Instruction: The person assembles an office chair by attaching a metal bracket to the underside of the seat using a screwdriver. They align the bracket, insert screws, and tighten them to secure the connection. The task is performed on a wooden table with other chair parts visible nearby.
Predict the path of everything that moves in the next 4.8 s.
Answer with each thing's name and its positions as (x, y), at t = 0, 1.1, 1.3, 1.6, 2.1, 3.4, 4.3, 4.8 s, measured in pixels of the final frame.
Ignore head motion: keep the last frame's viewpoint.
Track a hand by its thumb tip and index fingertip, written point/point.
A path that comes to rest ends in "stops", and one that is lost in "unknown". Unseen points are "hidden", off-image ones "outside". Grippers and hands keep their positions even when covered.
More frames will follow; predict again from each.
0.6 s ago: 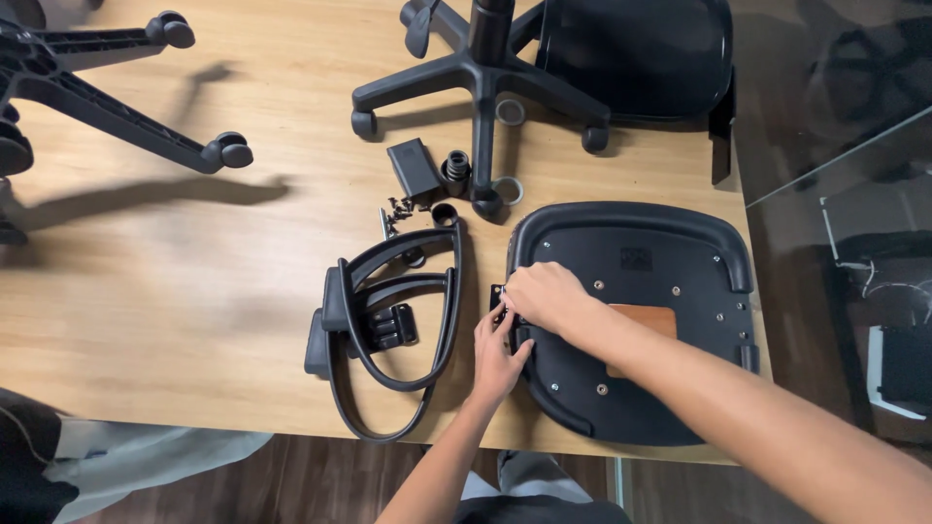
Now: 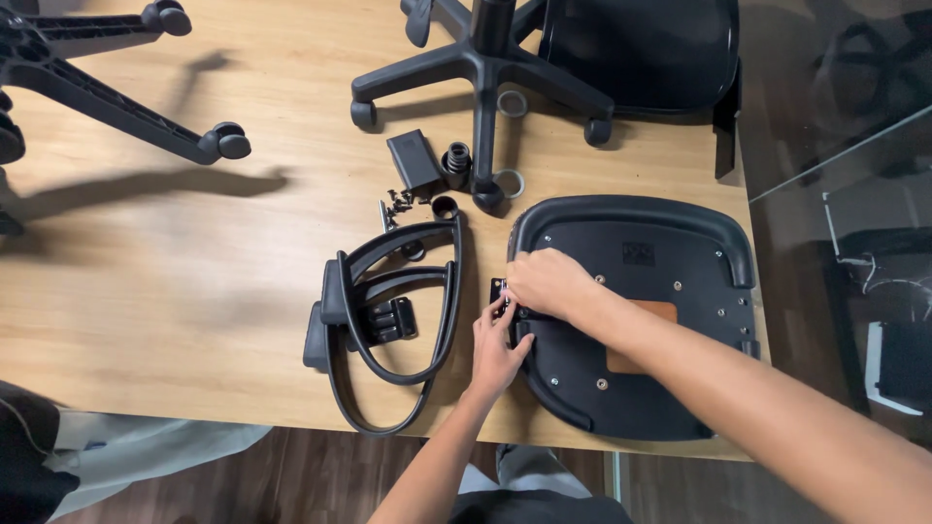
orange-handled screwdriver: hidden hidden hidden hidden hidden hidden (550, 273) (548, 296)
left hand: (531, 341)/(514, 300) (535, 343)/(518, 318) (541, 341)/(511, 294) (540, 342)/(507, 287) (547, 355)/(509, 280) (529, 317)/(511, 266) (531, 315)/(510, 273) (526, 314)/(502, 273)
right hand: (512, 296)/(529, 282) (515, 309)/(518, 309) (526, 307)/(531, 306) (520, 315)/(520, 302) (518, 308)/(525, 302) (502, 307)/(507, 294) (561, 277)/(564, 265) (560, 299)/(560, 288)

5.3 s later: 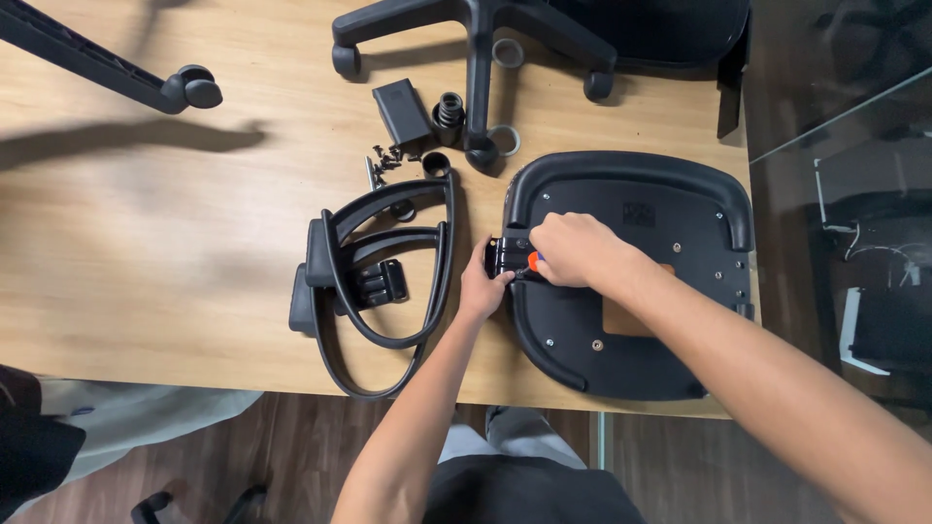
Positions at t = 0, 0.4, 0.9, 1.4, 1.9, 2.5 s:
orange-handled screwdriver: (537, 262) (536, 264) (534, 249) (532, 234) (530, 219) (558, 226)
left hand: (512, 275)/(487, 234) (512, 277)/(488, 235) (512, 276)/(481, 235) (511, 273)/(486, 236) (497, 256)/(479, 229) (453, 228)/(457, 222)
right hand: (544, 264)/(555, 252) (533, 269)/(551, 256) (531, 261)/(536, 256) (518, 273)/(521, 259) (540, 219)/(557, 208) (575, 235)/(571, 227)

